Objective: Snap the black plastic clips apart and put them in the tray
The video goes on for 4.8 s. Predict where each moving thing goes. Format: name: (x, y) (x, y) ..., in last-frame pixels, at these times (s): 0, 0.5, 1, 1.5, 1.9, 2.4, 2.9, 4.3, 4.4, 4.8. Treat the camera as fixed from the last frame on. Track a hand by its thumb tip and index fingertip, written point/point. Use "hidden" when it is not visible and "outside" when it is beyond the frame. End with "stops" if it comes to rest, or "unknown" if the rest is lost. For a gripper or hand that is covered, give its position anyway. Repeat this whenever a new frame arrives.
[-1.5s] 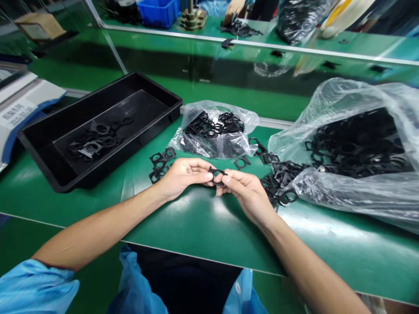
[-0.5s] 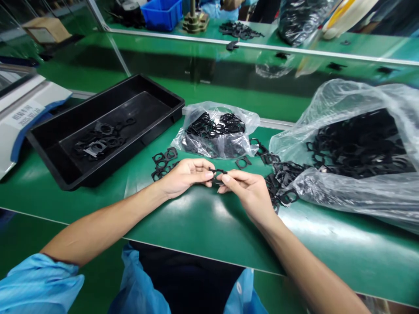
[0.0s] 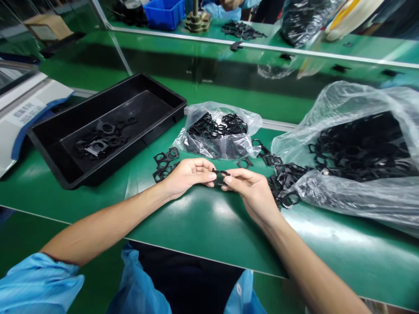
black plastic clip: (220, 178) (220, 176) (221, 173) (219, 173) (219, 177) (222, 172) (146, 120) hidden hidden hidden
left hand: (220, 176)/(213, 173) (220, 171)/(213, 169) (218, 170)/(211, 166) (216, 173)/(218, 162) (218, 175)/(225, 166) (218, 171)/(221, 160) (143, 128)/(146, 119) (218, 171)/(214, 171) (214, 165)/(210, 166) (216, 166)/(213, 169)
right hand: (222, 178)/(225, 175) (225, 174)/(226, 172) (224, 179)/(228, 159) (220, 181)/(222, 169) (219, 184)/(224, 171) (220, 176)/(227, 166) (225, 171)/(224, 166) (234, 167)/(234, 174) (233, 167)/(235, 173) (224, 173)/(230, 168)

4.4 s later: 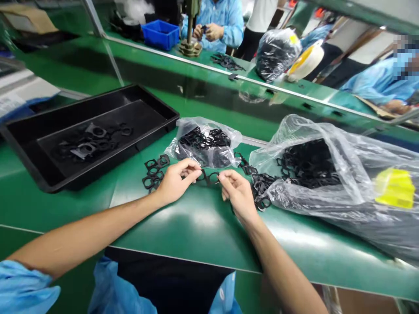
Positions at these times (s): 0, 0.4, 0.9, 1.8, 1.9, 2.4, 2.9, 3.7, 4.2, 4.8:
black plastic clip: (211, 178) (209, 175) (209, 184) (207, 186) (208, 186) (209, 183) (209, 179) (209, 180) (212, 187) (209, 180)
left hand: (203, 170)/(199, 172) (204, 172)/(201, 174) (206, 178)/(206, 180) (206, 180)/(206, 181) (206, 181)/(206, 181) (207, 182)/(206, 180) (206, 179)/(204, 179) (204, 178)/(203, 176) (204, 184)/(205, 185) (205, 178)/(209, 177)
right hand: (219, 172)/(220, 178) (211, 177)/(216, 174) (209, 182)/(207, 173) (210, 184)/(206, 176) (210, 184)/(206, 176) (206, 187)/(206, 177) (213, 182)/(212, 174) (211, 183)/(211, 176) (214, 186)/(219, 187) (212, 183)/(212, 177)

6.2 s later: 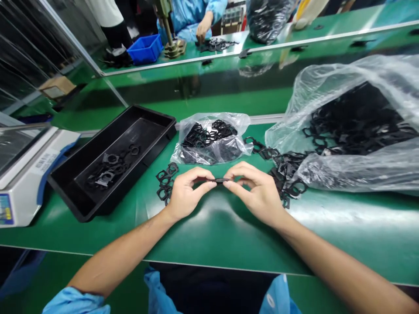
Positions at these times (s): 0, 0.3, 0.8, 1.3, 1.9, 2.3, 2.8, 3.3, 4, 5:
left hand: (217, 182)/(213, 182) (219, 180)/(213, 174) (222, 188)/(219, 181) (218, 176)/(213, 174) (216, 179)/(215, 171) (216, 178)/(212, 174) (218, 180)/(216, 178) (217, 184)/(215, 182) (220, 178)/(214, 176) (221, 181)/(221, 176)
right hand: (223, 179)/(226, 182) (222, 176)/(227, 177) (220, 178)/(224, 176) (220, 179)/(220, 179) (220, 180)/(222, 167) (221, 180)/(220, 183) (219, 181)/(223, 188) (219, 182)/(220, 187) (217, 178)/(223, 185) (214, 181)/(219, 185)

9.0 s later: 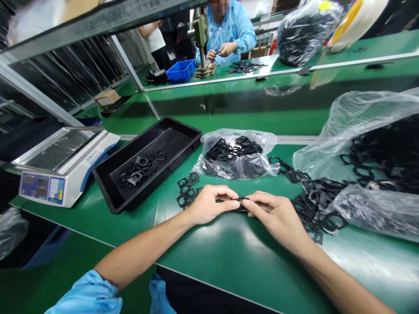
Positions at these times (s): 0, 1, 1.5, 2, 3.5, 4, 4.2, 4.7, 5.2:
black plastic clip: (242, 204) (240, 198) (241, 200) (239, 199) (171, 163) hidden hidden hidden hidden
black plastic clip: hidden hidden hidden hidden hidden (280, 183) (277, 180) (231, 210) (235, 216)
black plastic clip: hidden hidden hidden hidden hidden hidden hidden (206, 203) (217, 187)
left hand: (244, 203)/(238, 202) (237, 195)/(234, 192) (239, 198)/(235, 194) (239, 197)/(232, 193) (171, 170)/(174, 161) (144, 182)/(149, 179) (178, 201)/(183, 200) (208, 200)/(204, 201) (225, 193)/(218, 190)
right hand: (241, 197)/(243, 211) (243, 202)/(243, 199) (242, 200)/(244, 198) (240, 205)/(240, 198) (281, 187)/(271, 185) (282, 182)/(279, 183) (280, 177)/(279, 178) (228, 211)/(234, 217) (236, 216)/(234, 217)

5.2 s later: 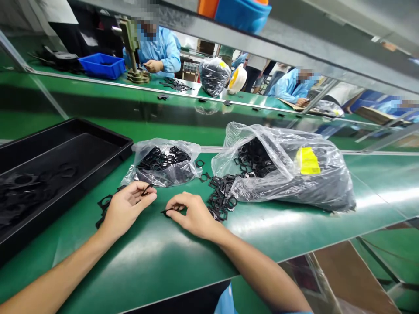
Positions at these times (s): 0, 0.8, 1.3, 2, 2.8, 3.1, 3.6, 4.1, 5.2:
black plastic clip: (167, 212) (167, 199) (167, 201) (165, 200) (164, 202) (164, 198) stops
black plastic clip: (148, 189) (156, 198) (160, 200) stops
left hand: (156, 193)/(150, 191) (158, 201)/(161, 191) (161, 204)/(165, 193) (162, 204)/(165, 194) (164, 205)/(167, 195) (163, 203)/(164, 190) (159, 198)/(157, 198) (157, 198)/(155, 198) (157, 199)/(154, 199)
right hand: (168, 212)/(166, 214) (170, 200)/(172, 200) (170, 198)/(176, 199) (165, 197)/(170, 200) (162, 201)/(170, 203) (162, 203)/(173, 199) (163, 201)/(171, 199) (163, 203)/(170, 202) (165, 201)/(169, 203)

